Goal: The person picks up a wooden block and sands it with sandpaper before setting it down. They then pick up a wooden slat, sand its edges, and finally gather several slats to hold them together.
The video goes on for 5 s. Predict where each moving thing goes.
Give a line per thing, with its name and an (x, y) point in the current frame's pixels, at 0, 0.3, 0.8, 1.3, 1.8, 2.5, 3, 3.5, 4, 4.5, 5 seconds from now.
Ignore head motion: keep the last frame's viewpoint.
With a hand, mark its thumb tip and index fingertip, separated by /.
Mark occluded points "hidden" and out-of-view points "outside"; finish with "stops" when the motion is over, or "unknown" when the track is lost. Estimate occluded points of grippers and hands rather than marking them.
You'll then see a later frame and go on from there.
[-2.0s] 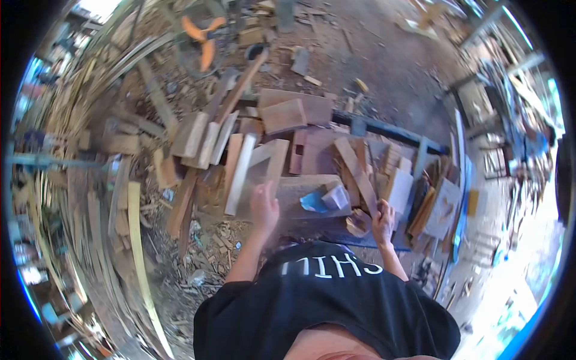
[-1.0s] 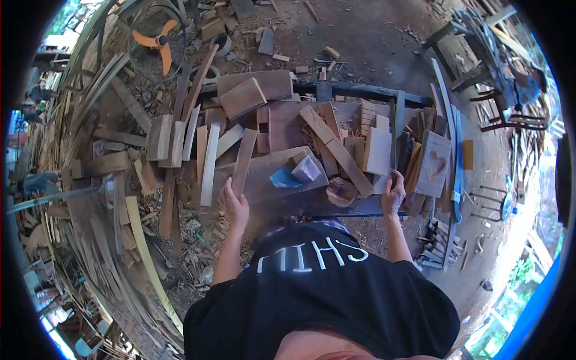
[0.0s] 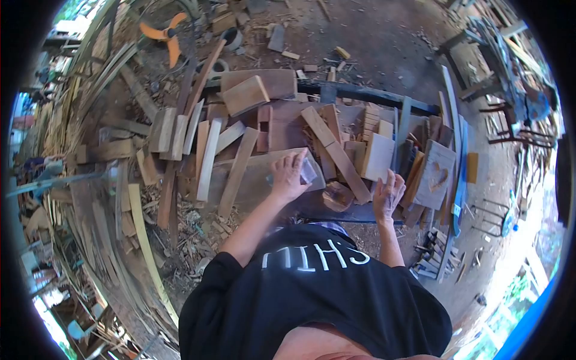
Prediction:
flat brown wooden slat: (238, 171) (238, 171) (238, 171) (238, 171) (238, 171) (238, 171) (238, 171) (238, 171) (238, 171) (229, 173) (225, 162)
long wide wooden slat: (336, 155) (331, 140) (330, 130) (301, 127) (228, 162) (187, 177) (175, 150) (182, 150) stops
orange-tan wooden slat: (201, 155) (201, 155) (201, 155) (201, 155) (201, 155) (201, 155) (201, 155) (201, 155) (203, 153) (215, 157) (210, 163)
pale white wooden slat: (208, 159) (208, 159) (208, 159) (208, 159) (208, 159) (208, 159) (208, 159) (208, 159) (208, 159) (222, 160) (221, 163)
left hand: (308, 186)/(305, 149) (311, 190)/(299, 152) (249, 182)/(226, 170) (265, 166)/(256, 154) (197, 166)/(199, 162) (159, 164)/(168, 167) (164, 139)/(167, 141) (181, 140)/(178, 134) (212, 152)/(199, 142) (222, 156)/(215, 144) (221, 164)/(220, 151)
right hand: (381, 180)/(390, 170) (339, 173)/(346, 154) (340, 170)/(347, 157) (308, 186)/(313, 165) (235, 199)/(237, 197) (208, 224)/(205, 213) (246, 210)/(245, 200) (249, 205)/(251, 197) (226, 187)/(233, 171) (234, 181)/(241, 162) (229, 171)/(234, 157)

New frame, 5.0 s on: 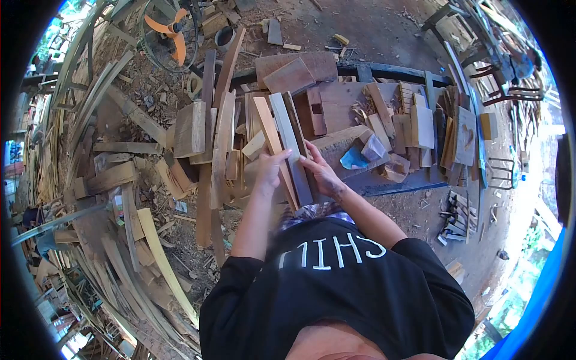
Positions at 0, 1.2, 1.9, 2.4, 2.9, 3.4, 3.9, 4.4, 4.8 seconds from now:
wooden sanding block with blue sandpaper: (371, 149) (370, 147) (380, 141) (364, 161) (363, 158) (367, 150) (402, 125) (397, 140) (391, 132)
flat brown wooden slat: (301, 146) (316, 154) (351, 148) (365, 151) (366, 146) (367, 144) (370, 149) (375, 166) (375, 166)
orange-tan wooden slat: (275, 152) (257, 157) stops
pale white wooden slat: (291, 148) (268, 150) stops
left hand: (290, 151)/(282, 137) (326, 167)/(306, 144) (351, 180)/(333, 151) (349, 183)/(348, 149) (345, 183)/(348, 149) (348, 185)/(347, 149) (361, 171)/(354, 137) (402, 144)/(391, 123) (383, 128)/(373, 120)
right hand: (304, 156)/(301, 141) (359, 163)/(365, 136) (369, 144)/(383, 139) (354, 162)/(373, 154) (354, 154)/(371, 140) (358, 150)/(371, 134) (409, 125)/(396, 115) (406, 137)/(388, 130) (401, 136)/(387, 124)

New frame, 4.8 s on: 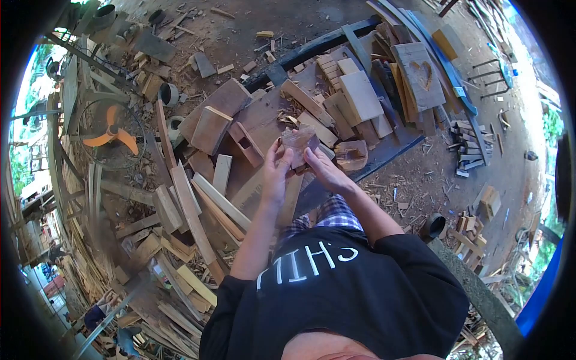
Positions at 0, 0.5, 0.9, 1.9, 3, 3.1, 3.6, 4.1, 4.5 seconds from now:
wooden sanding block with blue sandpaper: (299, 147) (298, 157) (304, 164) (321, 157) (319, 160) (321, 157) (322, 163) (322, 155) (314, 122)
flat brown wooden slat: (292, 187) (292, 187) (292, 187) (292, 187) (292, 187) (292, 187) (292, 187) (294, 169) (285, 172)
left hand: (287, 149)/(282, 138) (278, 163)/(287, 148) (280, 173)/(289, 156) (253, 170)/(247, 165) (284, 166)/(318, 151) (289, 159)/(316, 150) (312, 168)/(310, 161) (307, 192)/(287, 168) (306, 189)/(289, 165)
right hand: (306, 149)/(297, 134) (313, 162)/(307, 139) (312, 168)/(310, 137) (328, 147)/(318, 141) (322, 150)/(320, 148) (323, 147)/(326, 144) (316, 160)/(324, 156) (312, 151)/(326, 149) (301, 123)/(311, 119)

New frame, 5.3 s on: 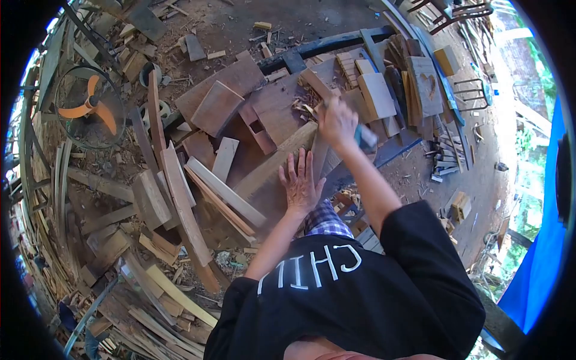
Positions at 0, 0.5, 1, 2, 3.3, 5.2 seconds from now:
wooden sanding block with blue sandpaper: (334, 112) (324, 157) (329, 130) (381, 124) (369, 160) (337, 145)
flat brown wooden slat: (317, 157) (318, 142) (315, 154) (371, 153) (395, 170) (259, 183)
left hand: (323, 180)/(308, 153) (322, 181)/(306, 154) (323, 180)/(306, 154) (305, 169)/(299, 154) (289, 142)/(274, 138) (314, 177)/(304, 157)
right hand: (320, 110)/(332, 106) (312, 154)/(324, 146) (316, 126)/(325, 120) (380, 110)/(371, 114) (376, 140)/(351, 147) (333, 136)/(345, 133)

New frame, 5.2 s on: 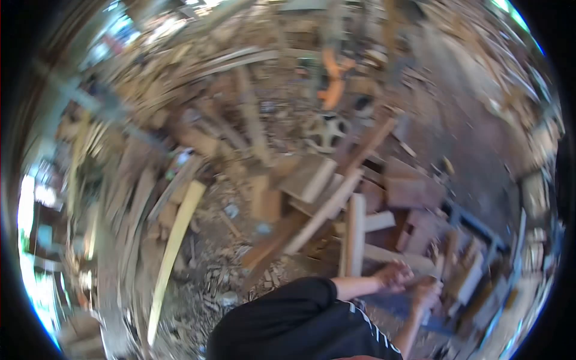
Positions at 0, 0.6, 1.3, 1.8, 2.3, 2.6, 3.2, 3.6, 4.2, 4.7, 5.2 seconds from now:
wooden sanding block with blue sandpaper: (427, 287) (439, 280) (445, 272) (435, 278) (422, 281) (421, 281) (446, 265) (446, 262) (425, 279) (444, 260) (444, 267)
flat brown wooden slat: (402, 261) (396, 261) (397, 261) (402, 260) (405, 281) (404, 280) (412, 278) stops
right hand: (430, 280)/(437, 285) (440, 269)/(445, 274) (444, 266)/(448, 271) (432, 275)/(439, 280) (419, 275)/(428, 278) (418, 273)/(426, 276) (441, 259)/(446, 264) (445, 255)/(451, 261) (419, 272)/(429, 274) (436, 257)/(443, 257) (442, 258)/(447, 263)

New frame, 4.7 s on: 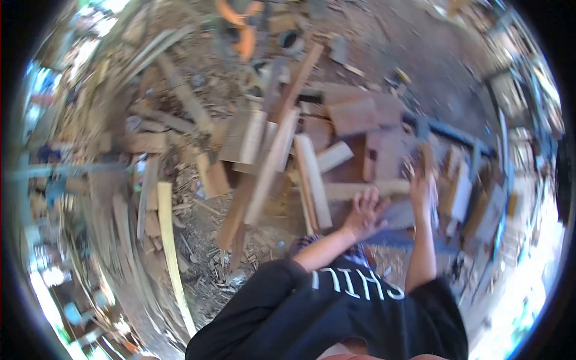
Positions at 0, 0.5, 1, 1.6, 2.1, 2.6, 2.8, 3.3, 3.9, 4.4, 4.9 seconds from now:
wooden sanding block with blue sandpaper: (423, 180) (424, 189) (404, 212) (421, 203) (432, 208) (418, 206) (418, 201) (448, 215) (447, 221) (444, 223) (437, 230)
flat brown wooden slat: (396, 211) (390, 211) (386, 214) (391, 211) (395, 211) (391, 215) (390, 215) (395, 209) (399, 200) (399, 203) (408, 214)
left hand: (384, 223)/(387, 199) (385, 222)/(389, 200) (384, 223)/(390, 201) (386, 221)/(392, 199) (386, 224)/(393, 202) (386, 226)/(393, 203) (386, 225)/(393, 202) (386, 223)/(392, 200) (402, 191)/(404, 191) (405, 186)/(408, 192) (399, 222)/(407, 204)
right hand: (412, 178)/(420, 177) (419, 180)/(427, 184) (400, 206)/(410, 206) (414, 197)/(423, 201) (429, 199)/(436, 205) (414, 194)/(424, 197) (412, 191)/(421, 194) (457, 207)/(447, 204) (454, 217)/(441, 215) (452, 216)/(441, 215) (443, 223)/(436, 220)

